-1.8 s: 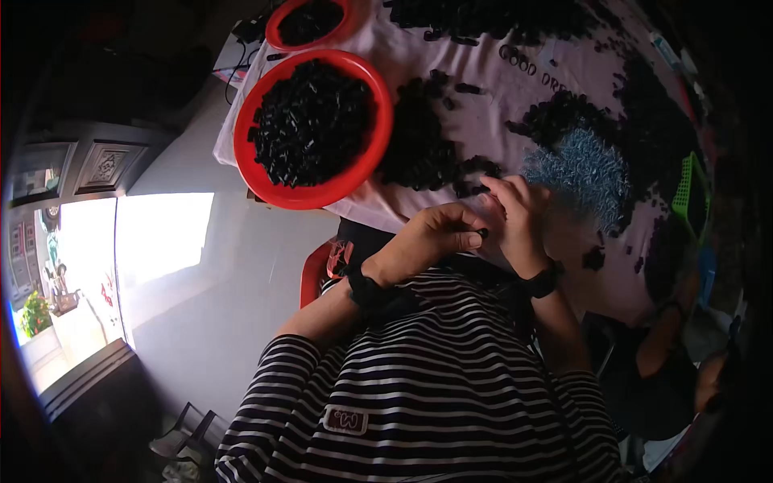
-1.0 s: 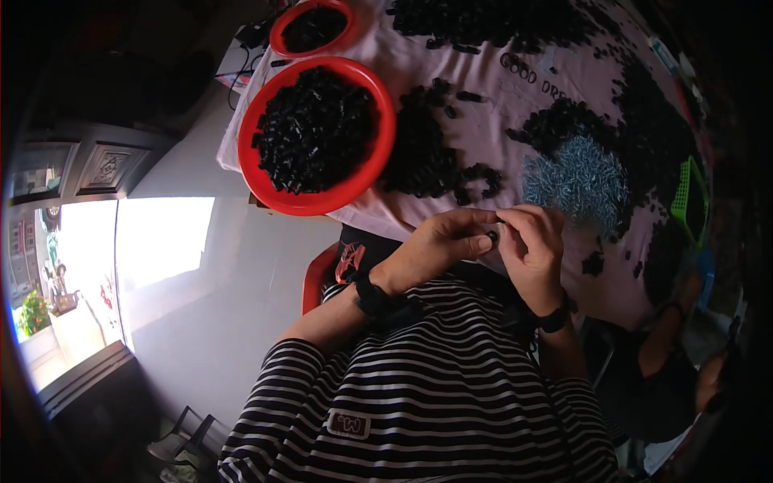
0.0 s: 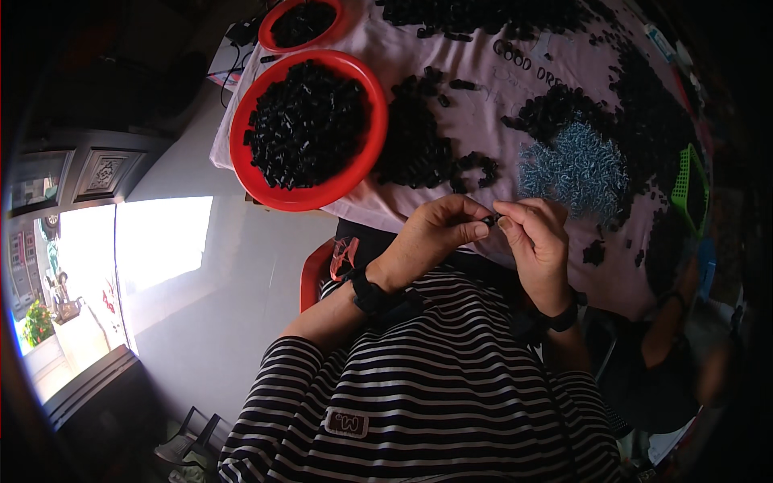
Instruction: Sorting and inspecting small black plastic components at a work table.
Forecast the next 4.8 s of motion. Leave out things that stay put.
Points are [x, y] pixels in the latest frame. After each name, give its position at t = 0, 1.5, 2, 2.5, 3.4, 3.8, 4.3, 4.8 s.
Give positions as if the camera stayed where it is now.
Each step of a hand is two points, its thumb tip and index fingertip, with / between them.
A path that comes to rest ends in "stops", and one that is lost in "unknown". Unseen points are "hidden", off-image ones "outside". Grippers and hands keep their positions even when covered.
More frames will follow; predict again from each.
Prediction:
black plastic clip half: [489, 221] [489, 219] hidden hidden [509, 211] [519, 198] [517, 192] hidden
black plastic clip half: [498, 217] [491, 217] hidden hidden [511, 205] [522, 191] [519, 188] hidden
left hand: [484, 231]/[487, 218] [482, 223]/[487, 221] [484, 223]/[487, 231] [484, 238]/[482, 250] [510, 208]/[503, 220] [520, 193]/[517, 205] [510, 191]/[511, 191] [511, 188]/[500, 209]
right hand: [503, 221]/[499, 206] [489, 238]/[493, 206] [488, 241]/[491, 213] [480, 254]/[488, 234] [505, 226]/[515, 195] [508, 205]/[526, 180] [503, 202]/[525, 175] [505, 205]/[515, 202]

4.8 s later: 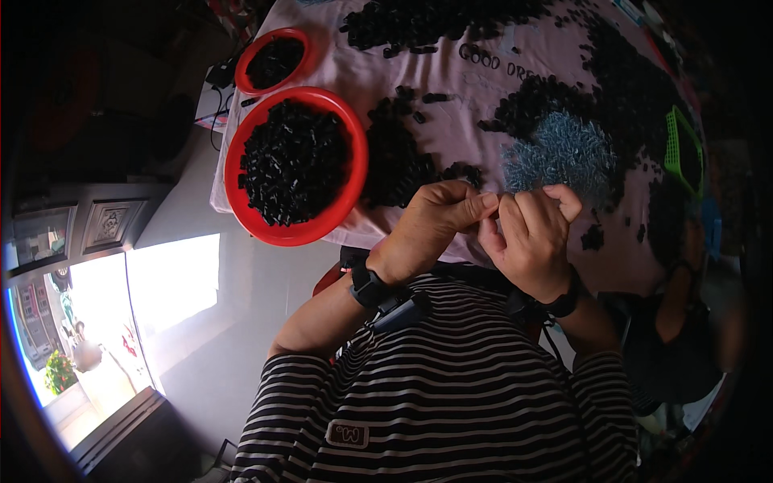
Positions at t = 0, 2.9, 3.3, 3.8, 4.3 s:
left hand: [491, 195]/[485, 216] [458, 207]/[479, 205] [458, 207]/[473, 209] [474, 220]/[479, 210] [476, 226]/[479, 213]

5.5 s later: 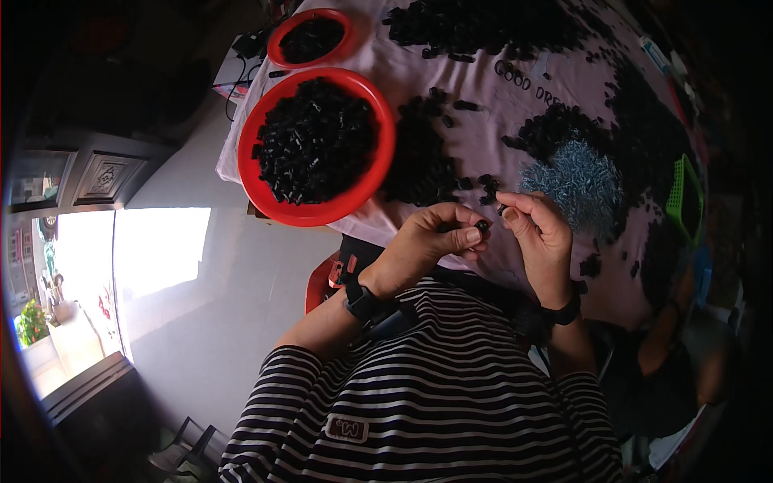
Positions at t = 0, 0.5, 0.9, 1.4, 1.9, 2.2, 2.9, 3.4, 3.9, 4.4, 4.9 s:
black plastic clip half: [482, 226] [491, 226] [491, 229] [497, 231] hidden hidden hidden hidden hidden hidden hidden
black plastic clip half: [501, 209] [498, 222] [497, 224] [499, 227] hidden hidden hidden hidden hidden hidden hidden
left hand: [476, 233]/[484, 223] [489, 238]/[486, 228] [489, 237]/[490, 230] [491, 232]/[492, 232] [489, 240]/[485, 249] [484, 245]/[479, 259] [471, 232]/[481, 236] [474, 235]/[484, 241] [473, 233]/[484, 243] [443, 200]/[471, 225] [346, 141]/[340, 126]
right hand: [504, 211]/[503, 195] [502, 227]/[501, 212] [502, 232]/[500, 216] [493, 246]/[502, 215] [487, 255]/[496, 232] [480, 266]/[489, 256] [527, 201]/[527, 200] [532, 199]/[535, 197] [524, 192]/[527, 191] [530, 196]/[535, 191] [532, 207]/[530, 197]

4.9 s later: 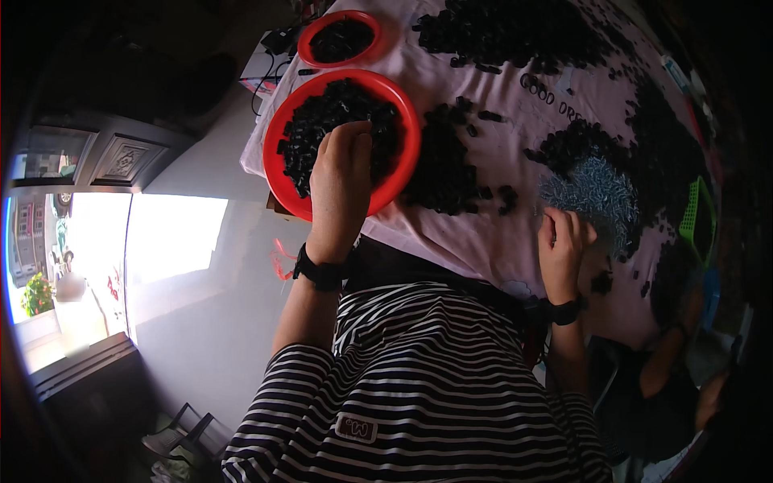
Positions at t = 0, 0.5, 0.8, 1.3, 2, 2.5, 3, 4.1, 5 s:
black plastic clip half: hidden hidden hidden [510, 234] [503, 242] [502, 242] [510, 240] [503, 242] [499, 249]
small metal spring: hidden hidden hidden [534, 233] [531, 228] [526, 235] [517, 238] hidden hidden
left hand: [371, 143]/[365, 127] [481, 200]/[491, 173] [480, 200]/[484, 191] [506, 234]/[508, 237] [505, 245]/[512, 241] [500, 242]/[505, 234] [506, 241]/[509, 239] [498, 242]/[502, 241] [493, 252]/[499, 248]
right hand: [548, 219]/[547, 209] [543, 220]/[547, 212] [544, 222]/[548, 216] [536, 237]/[540, 227] [532, 235]/[537, 226] [532, 240]/[532, 229] [523, 242]/[524, 233] [510, 245]/[507, 226] [514, 219]/[510, 208]

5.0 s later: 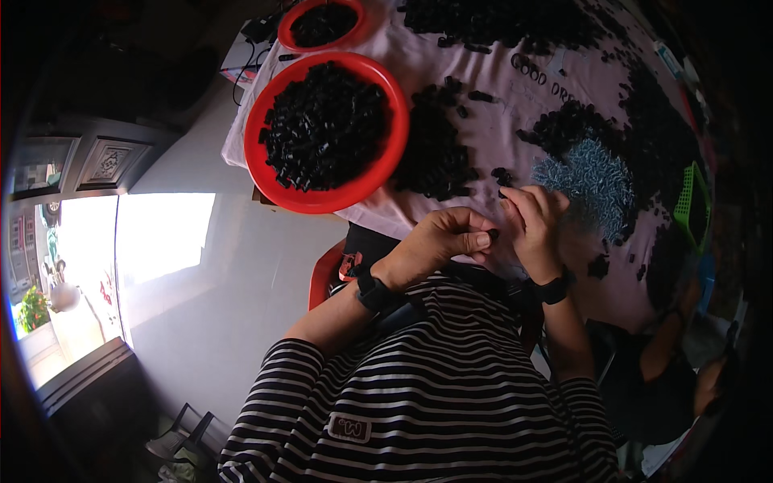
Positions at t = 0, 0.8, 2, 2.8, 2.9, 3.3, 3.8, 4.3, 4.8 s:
black plastic clip half: [502, 194] [496, 224] [491, 228] hidden hidden hidden hidden hidden hidden
left hand: [487, 238]/[493, 233] [488, 233]/[489, 230] [488, 230]/[488, 239] [486, 229]/[486, 239] [484, 229]/[484, 237] [480, 230]/[487, 226] [472, 215]/[482, 235] [452, 206]/[449, 197] [461, 198]/[459, 189]
right hand: [508, 203]/[503, 191] [502, 226]/[501, 219] [486, 245]/[493, 224] [523, 215]/[528, 195] [541, 196]/[544, 187] [548, 187]/[550, 185] [549, 182]/[553, 179] [543, 179]/[542, 174] [550, 194]/[553, 180]

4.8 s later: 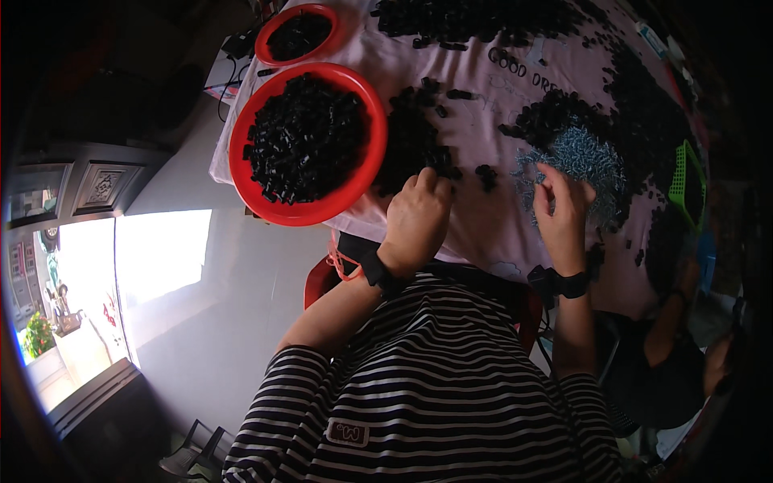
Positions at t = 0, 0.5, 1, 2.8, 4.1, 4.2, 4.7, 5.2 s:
black plastic clip half: hidden hidden hidden hidden [502, 207] [494, 217] [485, 223] [489, 225]
left hand: [448, 199]/[446, 190] [484, 230]/[487, 221] [484, 238]/[483, 223] [478, 242]/[477, 228] [475, 235]/[481, 228] stops
right hand: [539, 188]/[540, 174] [505, 216]/[504, 206] [496, 225]/[493, 217] [489, 194]/[490, 184] [508, 210]/[502, 201] [500, 217]/[497, 207] [492, 224]/[490, 214] [489, 243]/[488, 213]

